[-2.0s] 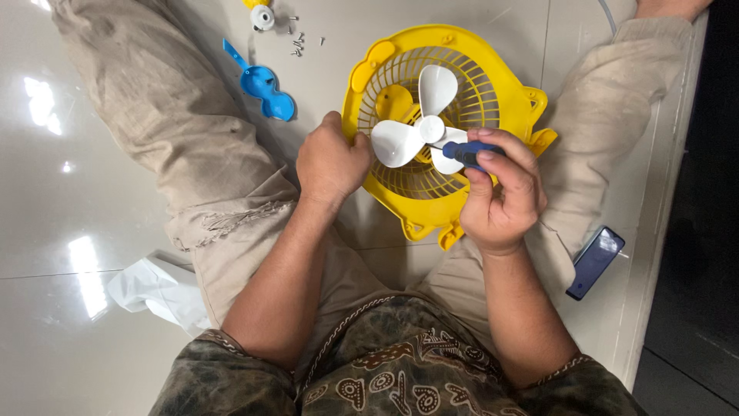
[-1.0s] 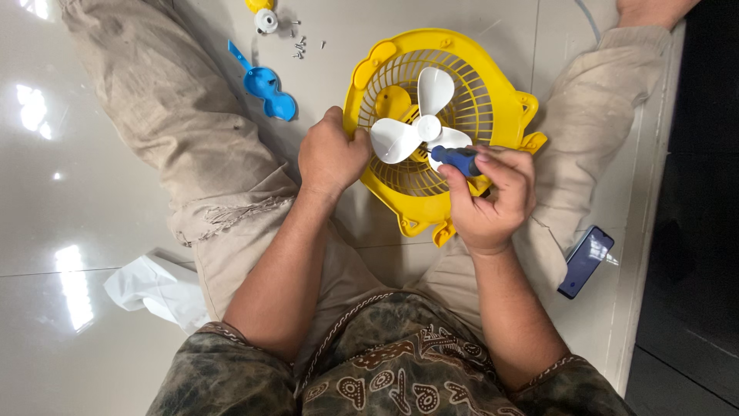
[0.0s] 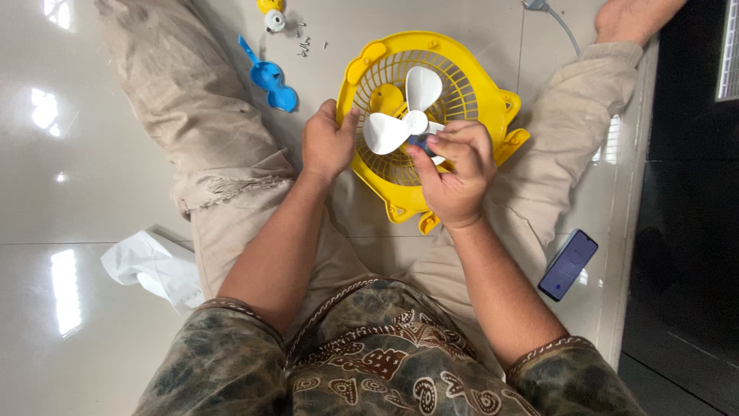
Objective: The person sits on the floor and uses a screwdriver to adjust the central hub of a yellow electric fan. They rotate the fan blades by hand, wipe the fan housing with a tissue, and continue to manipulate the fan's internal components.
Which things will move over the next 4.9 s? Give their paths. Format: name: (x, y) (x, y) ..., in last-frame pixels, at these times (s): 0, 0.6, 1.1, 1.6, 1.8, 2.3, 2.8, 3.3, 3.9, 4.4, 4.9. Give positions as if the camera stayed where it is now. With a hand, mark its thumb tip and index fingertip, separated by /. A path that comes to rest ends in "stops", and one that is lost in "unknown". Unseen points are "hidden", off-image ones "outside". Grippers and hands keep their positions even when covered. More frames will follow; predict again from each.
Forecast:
blue-handled screwdriver: (423, 142) (429, 146) (433, 140) (450, 144) (450, 153) (454, 157) (450, 156) (448, 153) (445, 138) (464, 128) (463, 146)
white three-blade fan propeller: (416, 121) (416, 121) (416, 121) (431, 128) (430, 131) (432, 137) (432, 137) (430, 139) (433, 130) (438, 122) (444, 116)
left hand: (355, 109)/(344, 122) (355, 105)/(344, 119) (369, 114)/(350, 88) (431, 151)/(446, 129) (431, 149)/(437, 128) (439, 161)/(433, 134) (440, 160)/(449, 127) (435, 159)/(434, 138) (443, 155)/(447, 126) (449, 144)/(462, 120) (444, 145)/(455, 123)
right hand: (410, 147)/(433, 144) (416, 155)/(442, 149) (438, 148)/(448, 121) (455, 155)/(463, 131) (431, 155)/(456, 144) (439, 158)/(455, 143) (444, 166)/(453, 145) (437, 165)/(454, 141) (442, 151)/(450, 129) (460, 133)/(473, 113) (472, 149)/(467, 129)

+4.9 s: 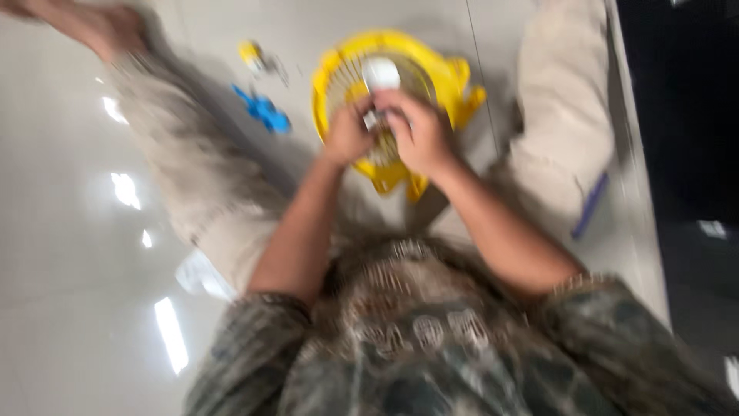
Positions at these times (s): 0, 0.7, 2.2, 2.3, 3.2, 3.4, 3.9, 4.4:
blue-handled screwdriver: (382, 113) (380, 120) (445, 99) (446, 101) (449, 105) (450, 109) (452, 104) (451, 102)
white three-blade fan propeller: (381, 98) (375, 110) (369, 110) (367, 111) (366, 114) stops
left hand: (387, 122)/(388, 100) (385, 132)/(387, 115) (348, 136)/(332, 100) (349, 139)/(338, 93) (332, 122)/(332, 83) (336, 145)/(337, 151) (336, 140)/(342, 127) (338, 144)/(335, 123)
right hand: (392, 113)/(379, 98) (385, 128)/(379, 106) (475, 102)/(484, 80) (477, 102)/(486, 80) (483, 106)/(492, 85) stops

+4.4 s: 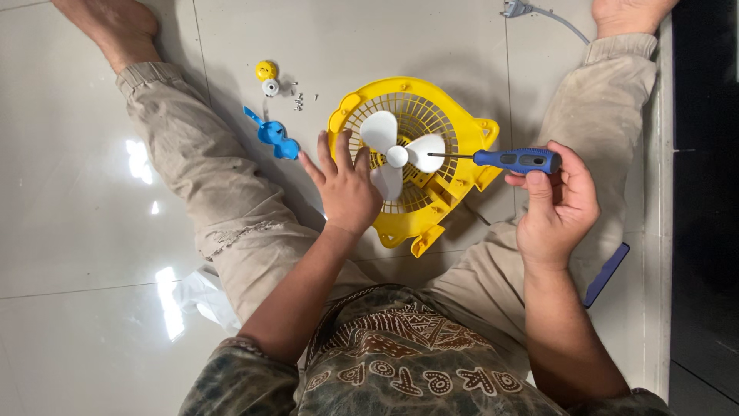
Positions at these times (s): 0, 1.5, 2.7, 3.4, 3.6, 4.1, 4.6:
blue-handled screwdriver: (497, 158) (447, 143) (425, 166) (432, 147) (435, 142) (425, 133) (428, 135)
yellow fan housing: (406, 155) (406, 155) (408, 174) (405, 159) (405, 157) (402, 151) (404, 146)
white three-blade fan propeller: (396, 156) (398, 151) (414, 141) stops
left hand: (365, 175)/(364, 152) (381, 186)/(386, 161) (353, 180)/(329, 148) (353, 164)/(330, 131) (354, 163)/(331, 129) (348, 155)/(327, 120) (353, 152)/(330, 118)
right hand: (536, 168)/(551, 145) (459, 149)/(471, 126) (418, 163)/(435, 157) (429, 141)/(448, 131) (443, 137)/(453, 128) (410, 134)/(436, 126) (434, 135)/(449, 117)

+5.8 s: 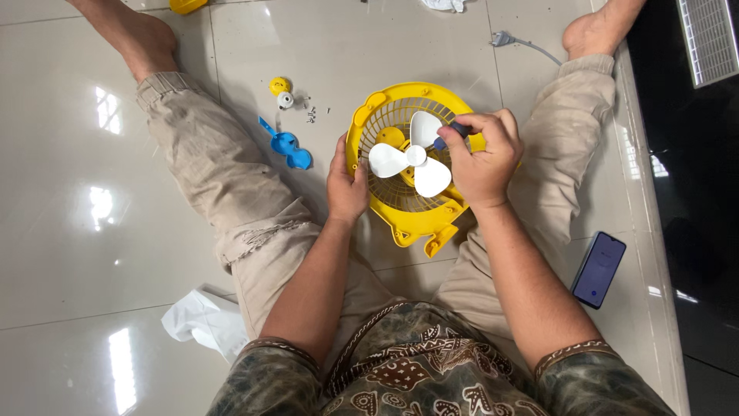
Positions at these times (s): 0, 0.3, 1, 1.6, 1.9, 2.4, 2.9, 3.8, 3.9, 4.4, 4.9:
right hand: (444, 130)/(462, 124) (460, 134)/(473, 122) (444, 137)/(462, 127) (449, 135)/(473, 122) (452, 129)/(476, 121) (444, 132)/(472, 125) (446, 137)/(476, 125) (463, 137)/(473, 123) (459, 136)/(472, 124) (456, 138)/(473, 127) (455, 140)/(462, 126)

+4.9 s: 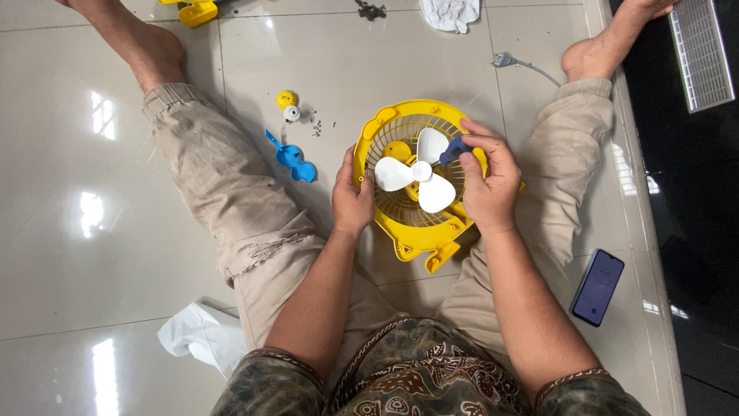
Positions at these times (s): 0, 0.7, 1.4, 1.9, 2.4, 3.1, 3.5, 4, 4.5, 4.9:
blue-handled screwdriver: (454, 149) (458, 154) (505, 159) (532, 171) (526, 172) (515, 169) (514, 169) (514, 171) (502, 188) (429, 302)
yellow fan housing: (421, 173) (421, 173) (427, 175) (416, 176) (416, 176) (416, 176) (416, 176) (416, 176) (403, 178) (420, 172)
white three-blade fan propeller: (421, 171) (421, 171) (421, 171) (416, 172) (414, 176) (410, 174) (408, 174) (408, 178) (396, 181) (417, 169)
left hand: (368, 174)/(352, 142) (367, 175)/(351, 144) (372, 178)/(348, 145) (401, 184)/(390, 161) (391, 178)/(378, 158) (402, 188)/(391, 168) (401, 199)/(405, 176) (369, 196)/(373, 160) (378, 243)/(365, 250) (367, 140)/(364, 123)
right hand: (459, 156)/(466, 142) (453, 158)/(470, 144) (522, 161)/(550, 154) (571, 173)/(585, 167) (566, 170)/(577, 165) (554, 165)/(566, 159) (553, 166)/(564, 159) (551, 167)/(563, 160) (534, 175)/(539, 164) (449, 276)/(448, 262)

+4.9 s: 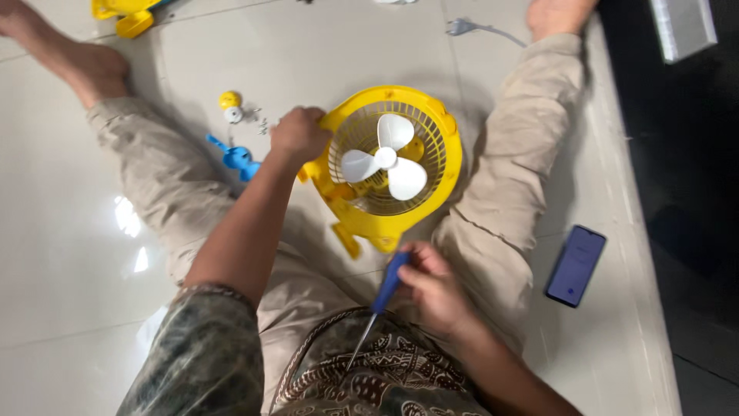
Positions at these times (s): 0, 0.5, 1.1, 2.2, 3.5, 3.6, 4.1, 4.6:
blue-handled screwdriver: (385, 294) (487, 184) (496, 192) (411, 163) (424, 169) (428, 175) (431, 169) (448, 165)
yellow fan housing: (386, 162) (385, 171) (372, 170) (363, 173) (367, 171) stops
white three-blade fan propeller: (385, 158) (386, 172) (371, 174) stops
left hand: (326, 134)/(324, 116) (364, 216)/(327, 169) (299, 187)/(313, 161) (304, 202)/(309, 178) stops
right hand: (405, 267)/(405, 252) (529, 174)/(541, 160) (530, 191)/(556, 178) (408, 167)/(424, 149) (421, 168)/(448, 159) (424, 174)/(451, 167) (429, 168)/(456, 161) (455, 158)/(484, 152)

